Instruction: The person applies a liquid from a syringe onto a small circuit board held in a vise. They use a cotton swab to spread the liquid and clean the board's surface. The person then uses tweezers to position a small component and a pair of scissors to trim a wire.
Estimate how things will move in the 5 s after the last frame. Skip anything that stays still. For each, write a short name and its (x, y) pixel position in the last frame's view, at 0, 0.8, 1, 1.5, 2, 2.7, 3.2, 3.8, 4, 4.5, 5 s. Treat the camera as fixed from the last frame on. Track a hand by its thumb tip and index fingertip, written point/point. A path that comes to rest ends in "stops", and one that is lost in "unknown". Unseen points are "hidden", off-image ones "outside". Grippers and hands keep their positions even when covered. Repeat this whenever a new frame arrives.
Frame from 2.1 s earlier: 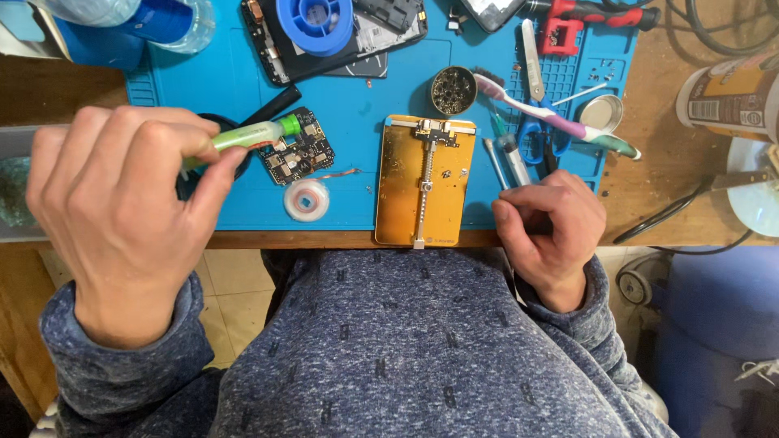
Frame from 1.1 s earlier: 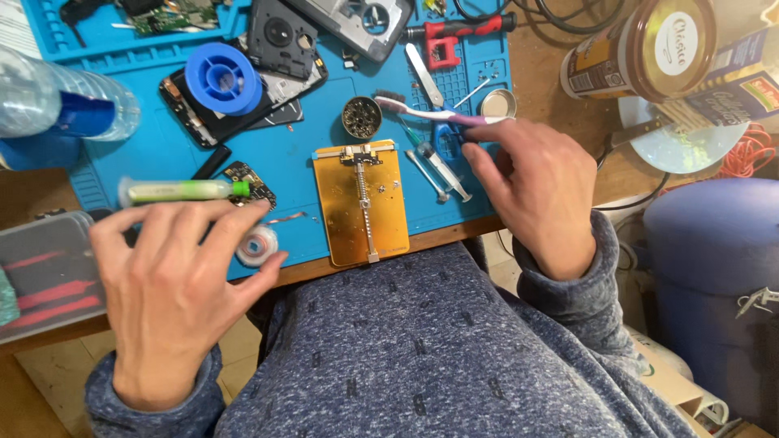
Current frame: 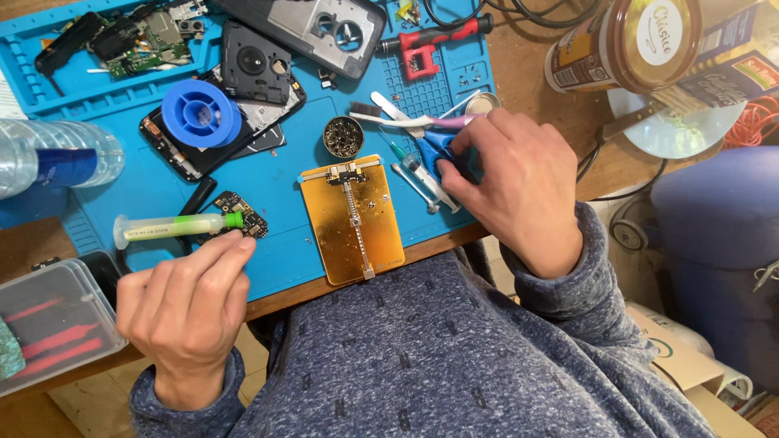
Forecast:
white spool of copper desoldering wick: hidden hidden hidden hidden (310, 255) (386, 257) (370, 266) (341, 261) (332, 259) (309, 254) (235, 251)
blue-handled scissors: (421, 136) (427, 143) (437, 126) (534, 112) (548, 162) (466, 173) (468, 184) (463, 190) (466, 188) (604, 124) (555, 134)
purple and white toothbrush: (428, 122) (447, 126) (437, 100) (427, 112) stops
left hand: (219, 241)/(247, 239) (230, 260)/(242, 275) (237, 262)/(243, 272) (235, 255)/(247, 271) (319, 244)/(339, 292) (412, 274)/(419, 276) (408, 266)/(416, 272) (381, 272)/(391, 272) (384, 279)/(394, 278) (316, 267)/(319, 277) (234, 264)/(232, 278)
right hand: (444, 163)/(465, 157) (449, 163)/(461, 159) (452, 149)/(461, 146) (498, 150)/(512, 130) (481, 213)/(480, 187) (439, 238)/(429, 181) (426, 235)/(432, 179) (415, 230)/(432, 180) (416, 227)/(437, 176) (560, 177)/(522, 147) (552, 187)/(494, 194)

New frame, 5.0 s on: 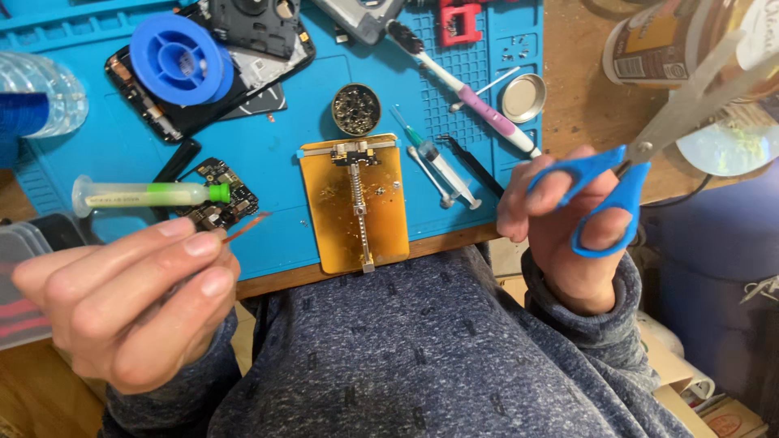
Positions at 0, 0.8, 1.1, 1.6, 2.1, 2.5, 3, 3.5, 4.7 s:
white spool of copper desoldering wick: (225, 240) (250, 276) (248, 279) (247, 281) (248, 280) (258, 278) (258, 276) (250, 266) (302, 173)
blue-handled scissors: (635, 158) (359, 269) (349, 275) (349, 277) (348, 277) (350, 271) (391, 258) (465, 179) (479, 157)
left hand: (223, 261)/(220, 280) (279, 281)/(279, 288) (269, 283)/(281, 286) (270, 282)/(281, 282) (268, 282)/(283, 283) (271, 280)/(291, 278) (267, 277)/(288, 276) (267, 256)/(283, 264) (267, 168)/(298, 181)
right hand: (613, 219)/(532, 207) (374, 308)/(419, 288) (366, 315)/(411, 289) (365, 313)/(408, 288) (365, 313)/(408, 286) (364, 305)/(411, 281) (390, 288)/(407, 273) (465, 215)/(514, 217) (508, 195)/(515, 191)

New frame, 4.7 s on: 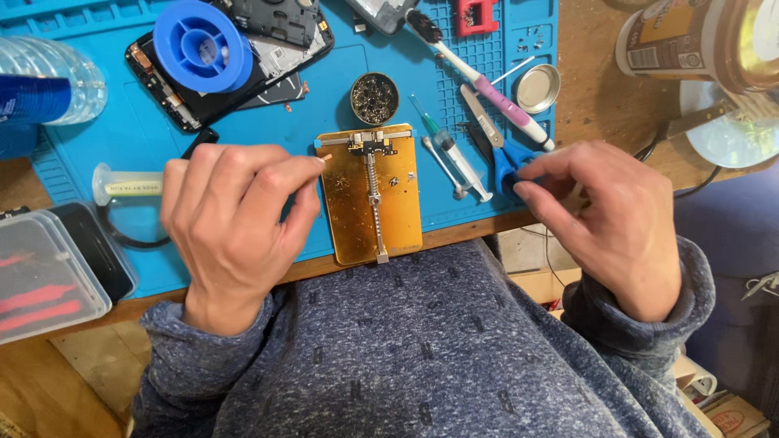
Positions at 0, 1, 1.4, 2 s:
white spool of copper desoldering wick: (319, 161) (277, 193) (277, 193) hidden
blue solder wire spool: (202, 49) (202, 49) (202, 49) (312, 190)
left hand: (285, 155)/(317, 167) (368, 345)/(376, 288) (260, 121)/(165, 18) (326, 190)/(295, 163)
right hand: (522, 184)/(529, 180) (519, 272)/(547, 275) (503, 260)/(521, 264) (471, 275)/(495, 197)

